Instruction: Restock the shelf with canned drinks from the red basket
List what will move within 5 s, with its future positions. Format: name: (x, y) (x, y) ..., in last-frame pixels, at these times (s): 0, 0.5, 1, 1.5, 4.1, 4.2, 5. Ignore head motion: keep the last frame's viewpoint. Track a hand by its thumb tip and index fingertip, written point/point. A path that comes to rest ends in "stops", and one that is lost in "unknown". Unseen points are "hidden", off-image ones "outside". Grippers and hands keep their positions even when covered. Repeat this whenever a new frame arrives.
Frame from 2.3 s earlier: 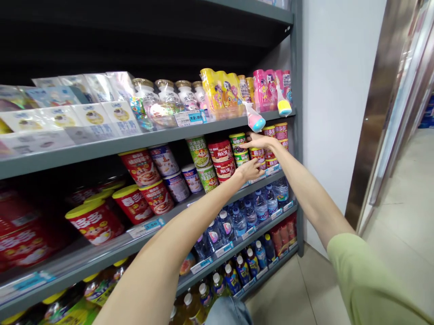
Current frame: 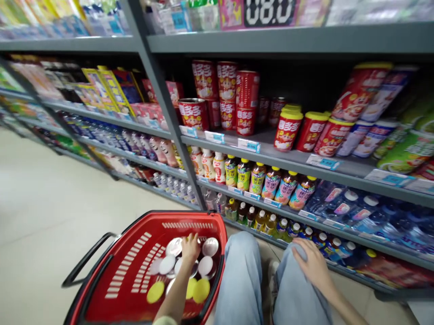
red can with yellow lid: hidden (191, 239) (240, 216) (263, 220) (257, 219) stops
left hand: (199, 243)/(199, 235) (198, 234)/(191, 231) (238, 209)/(229, 200) (254, 201)/(260, 203) (249, 201)/(253, 201) stops
right hand: (295, 247)/(292, 242) (285, 242)/(282, 239) (265, 213)/(257, 219) (268, 211)/(254, 218) (263, 215)/(254, 220) (264, 214)/(253, 221) (264, 212)/(248, 219)

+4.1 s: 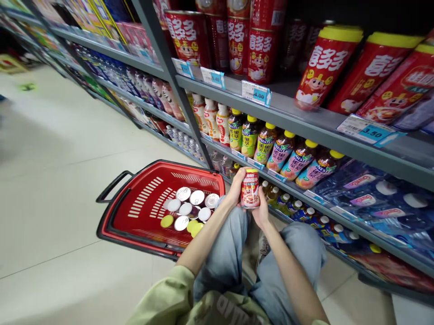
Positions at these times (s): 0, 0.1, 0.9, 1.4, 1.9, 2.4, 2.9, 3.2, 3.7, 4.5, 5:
red can with yellow lid: (250, 189) (252, 189) (250, 190) (250, 191) (250, 189) (249, 190) (249, 190) (249, 189) (251, 189) (263, 208) (260, 201)
left hand: (245, 169)/(251, 170) (245, 169)/(254, 172) (246, 170)/(251, 171) (246, 171)/(251, 171) (249, 173)/(251, 170) (245, 173)/(246, 171) (244, 171)/(246, 171) (244, 171)/(246, 171) (243, 170)/(253, 170) (270, 209)/(265, 191) (269, 210)/(265, 185)
right hand: (258, 186)/(248, 189) (259, 186)/(246, 190) (260, 184)/(242, 187) (259, 185)/(244, 189) (252, 190)/(254, 186) (241, 199)/(255, 188) (241, 199)/(255, 188) (241, 199)/(255, 188) (246, 197)/(260, 188) (268, 209)/(262, 201) (256, 215)/(256, 201)

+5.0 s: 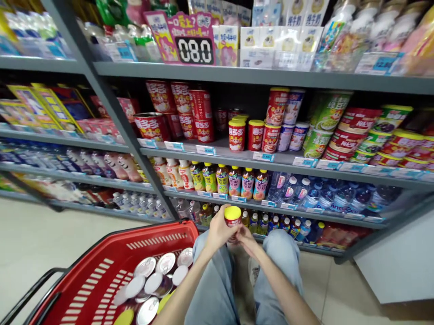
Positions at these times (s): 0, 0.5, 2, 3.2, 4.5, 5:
red can with yellow lid: (233, 223) (255, 189) (272, 141) stops
left hand: (240, 224)/(231, 207) (267, 196)/(257, 172) (279, 145)/(274, 126) (278, 144)/(267, 125) (278, 145)/(268, 125) (265, 156)/(255, 138)
right hand: (233, 236)/(231, 227) (221, 266)/(223, 239) stops

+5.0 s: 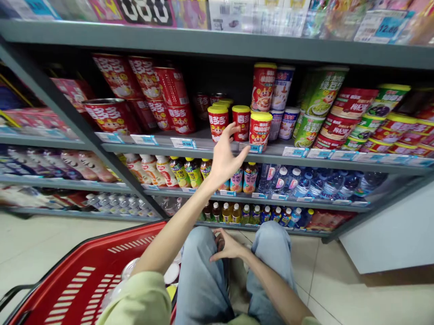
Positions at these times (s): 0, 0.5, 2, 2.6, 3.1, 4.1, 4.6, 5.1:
blue and white can with white lid: hidden (168, 279) (165, 282) (160, 259) (166, 235) (219, 215) (209, 219) (208, 223)
left hand: (250, 149)/(237, 127) (112, 292)/(117, 283) (182, 281)/(176, 263) (175, 250)/(166, 246) (177, 223)/(168, 217) (221, 205)/(222, 204) (208, 203)/(215, 204) (209, 203)/(215, 205)
right hand: (210, 265)/(213, 236) (211, 266)/(216, 239) (212, 267)/(217, 244) (211, 268)/(217, 244) (210, 268)/(216, 243) (216, 231)/(218, 242) (210, 243)/(217, 247) (214, 239)/(217, 249)

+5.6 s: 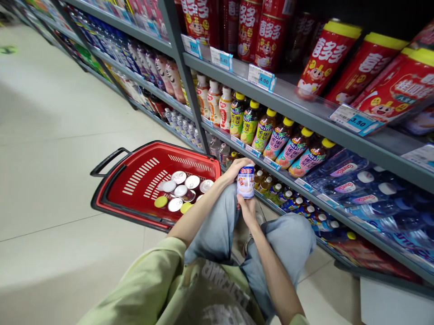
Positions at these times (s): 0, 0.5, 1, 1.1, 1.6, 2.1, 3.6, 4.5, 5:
blue and white can with white lid: (245, 181) (245, 181) (246, 182) (246, 183) (245, 183) (245, 182) (245, 182) (244, 181) (236, 188)
left hand: (251, 161)/(254, 165) (251, 161)/(253, 166) (253, 162)/(254, 167) (253, 162)/(254, 168) (252, 162)/(254, 167) (249, 160)/(252, 166) (249, 160)/(253, 166) (249, 159)/(252, 165) (238, 175)/(237, 169)
right hand: (237, 195)/(239, 203) (245, 194)/(239, 204) (238, 194)/(248, 192) (235, 195)/(249, 194) stops

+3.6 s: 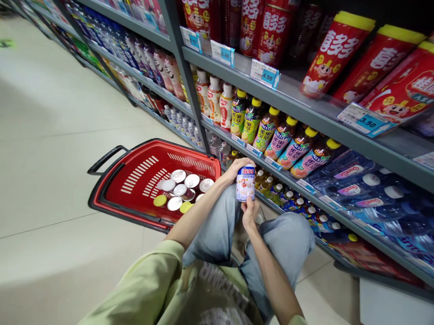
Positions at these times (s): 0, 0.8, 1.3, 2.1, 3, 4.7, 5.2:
blue and white can with white lid: (245, 182) (245, 182) (236, 189) (243, 188) (398, 129) outside outside
left hand: (250, 160)/(254, 167) (250, 160)/(253, 165) (238, 176)/(238, 170) (257, 188)/(254, 173) outside outside outside

